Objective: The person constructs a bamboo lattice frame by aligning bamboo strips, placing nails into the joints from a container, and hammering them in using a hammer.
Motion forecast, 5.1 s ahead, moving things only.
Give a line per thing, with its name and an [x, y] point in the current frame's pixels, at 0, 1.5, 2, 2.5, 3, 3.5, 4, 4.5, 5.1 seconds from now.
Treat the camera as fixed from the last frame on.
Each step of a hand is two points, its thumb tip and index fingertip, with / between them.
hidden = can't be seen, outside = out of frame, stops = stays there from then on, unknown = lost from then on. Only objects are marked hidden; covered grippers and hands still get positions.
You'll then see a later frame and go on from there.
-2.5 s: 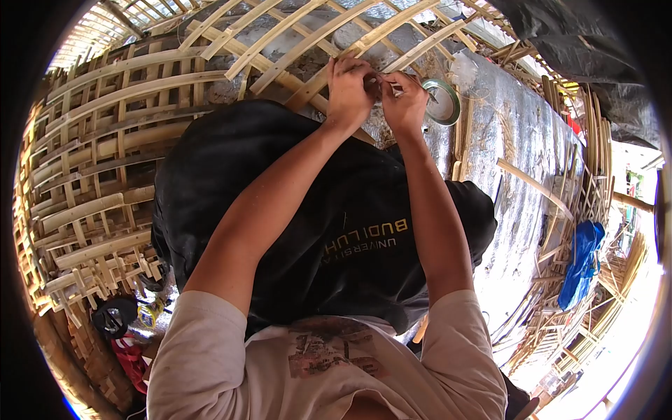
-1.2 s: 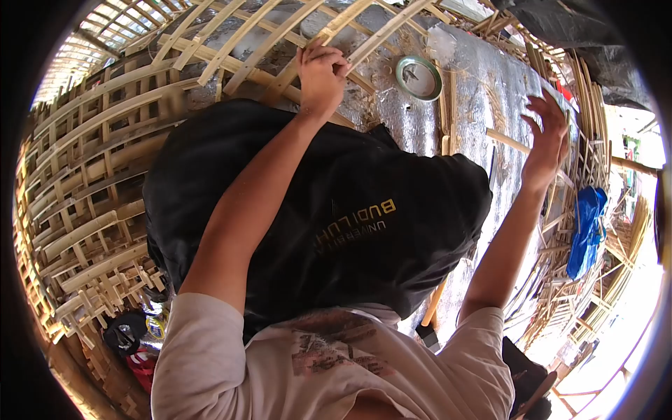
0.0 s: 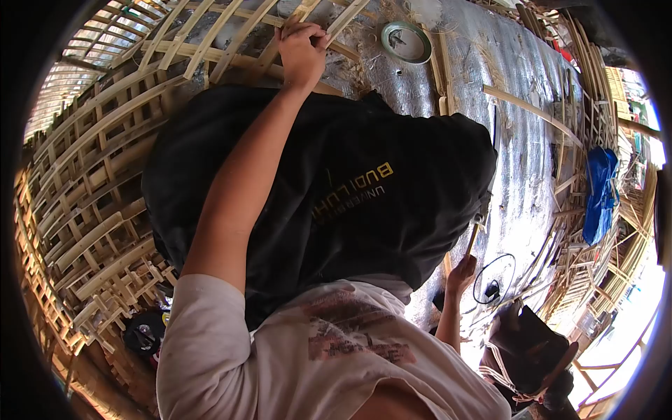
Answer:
hammer with wooden handle: [471, 241] [376, 21] [372, 34] [375, 30] [366, 38] [380, 26] [367, 39] [396, 25] [372, 37]
right hand: [468, 256]/[464, 257] [391, 44]/[394, 36] [391, 52]/[394, 41] [394, 51]/[397, 39] [386, 56]/[391, 47] [387, 58]/[392, 41] [382, 59]/[385, 43] [403, 46]/[410, 46] [385, 56]/[392, 41]

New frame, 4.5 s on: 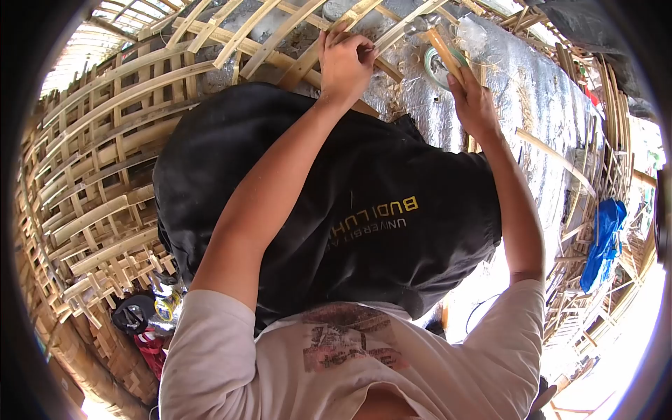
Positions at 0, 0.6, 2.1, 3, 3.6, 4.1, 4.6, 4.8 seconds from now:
hammer with wooden handle: [446, 54] [419, 61] [414, 63] [440, 42] [463, 43] [462, 46] [464, 65] [416, 64]
left hand: [376, 50]/[371, 46] [376, 57]/[370, 40] [378, 63]/[338, 18] [377, 65]/[338, 20] [370, 54]/[337, 21] [377, 62]/[338, 21] unknown
right hand: [450, 77]/[456, 78] [430, 84]/[439, 69] [429, 86]/[435, 72] [451, 77]/[454, 72] [461, 72]/[463, 68] [457, 75]/[459, 73] [444, 82]/[452, 79] [432, 88]/[439, 80]

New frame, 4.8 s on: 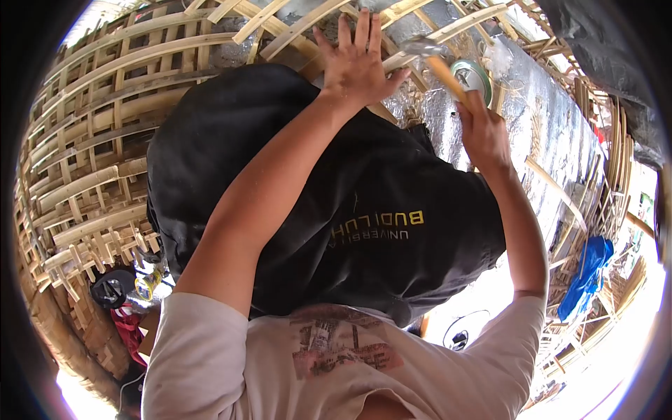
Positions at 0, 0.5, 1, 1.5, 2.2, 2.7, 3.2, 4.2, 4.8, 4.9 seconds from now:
hammer with wooden handle: [446, 78] [455, 77] [482, 88] [496, 98] [487, 90] [451, 81] [443, 74] [511, 69] [474, 81] [446, 82]
right hand: [458, 105]/[466, 99] [461, 104]/[470, 96] [474, 106]/[481, 99] [475, 108]/[482, 101] [462, 103]/[469, 98] [462, 104]/[469, 96] [460, 104]/[466, 95] [501, 94]/[500, 109] [462, 108]/[468, 101] [459, 109]/[463, 106]

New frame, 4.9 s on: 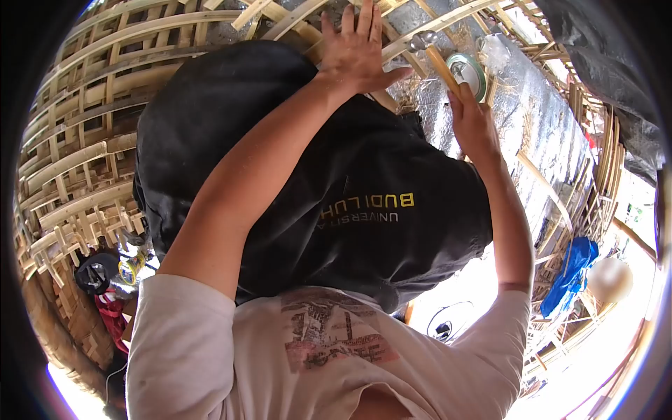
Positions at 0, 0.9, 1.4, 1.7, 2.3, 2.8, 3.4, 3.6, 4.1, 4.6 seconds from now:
hammer with wooden handle: [443, 71] [447, 60] [445, 62] [448, 62] [439, 67] [432, 70] [577, 104] [523, 115] [490, 113] [481, 113]
left hand: [413, 67]/[382, 11] [401, 62]/[374, 9] [404, 64]/[375, 12] [402, 65]/[377, 14] [402, 63]/[374, 6] [402, 62]/[374, 7] [398, 60]/[372, 8] [396, 59]/[370, 8] [396, 58]/[376, 8] [395, 48]/outside
right hand: [454, 99]/[458, 96] [456, 90]/[465, 87] [452, 85]/[459, 87] [449, 88]/[457, 83] [449, 88]/[457, 85] [444, 91]/[451, 88] [578, 105]/[554, 109] [541, 103]/[524, 104] [504, 100]/[500, 107] [491, 95]/[491, 103]

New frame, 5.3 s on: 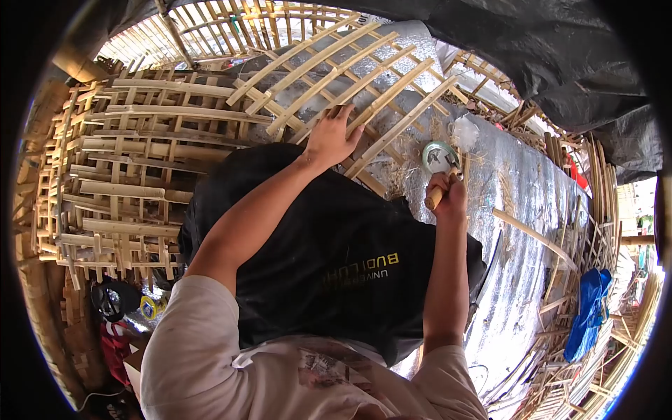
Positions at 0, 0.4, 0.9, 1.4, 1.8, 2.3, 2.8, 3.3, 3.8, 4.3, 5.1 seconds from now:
hammer with wooden handle: [444, 185] [440, 187] [430, 181] [427, 180] [424, 178] [421, 179] [422, 179] [422, 175] [414, 178] [413, 177] [413, 172]
bamboo lattice frame: [344, 77] [346, 78] [342, 81] [339, 82] [336, 86] [334, 86] [331, 88] [333, 89] stops
left hand: [359, 129]/[349, 107] [355, 139]/[345, 119] [352, 135]/[345, 128] stops
right hand: [452, 170]/[448, 172] [451, 170]/[442, 172] [433, 168]/[423, 167] [429, 167]/[421, 169] [427, 168]/[420, 169] [424, 170]/[415, 168] [408, 175]/[422, 173] [418, 171]/[422, 171] [410, 171]/[408, 179] [408, 167]/[407, 178] [410, 162]/[406, 168]

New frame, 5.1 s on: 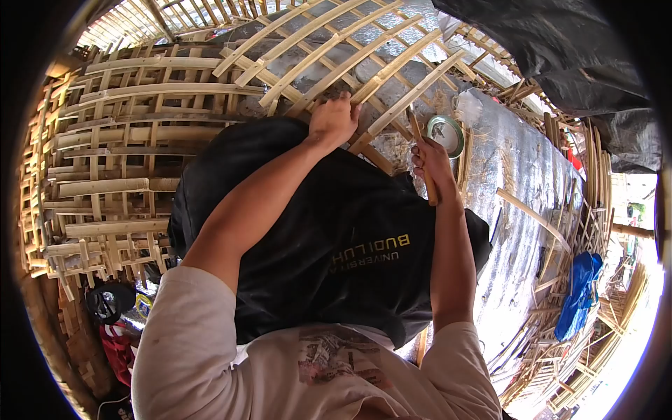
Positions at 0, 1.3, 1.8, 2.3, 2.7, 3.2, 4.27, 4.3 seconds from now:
hammer with wooden handle: [421, 148] [422, 150] [420, 150] [426, 146] [436, 146] [417, 166] [434, 205] [434, 205]
bamboo lattice frame: [346, 55] [346, 57] [346, 58] [361, 47] [371, 39] [373, 3] outside outside
left hand: [358, 106]/[346, 101] [361, 105]/[346, 103] [361, 105]/[347, 100] [361, 106]/[347, 96] [363, 100]/[352, 90] [358, 90]/[352, 76] [393, 81]/[386, 45] [394, 84]/[391, 47]
right hand: [418, 138]/[414, 143] [417, 142]/[412, 144] [417, 141]/[412, 140] [421, 135]/[417, 133] [446, 128]/[428, 138] [414, 154]/[418, 148] unknown

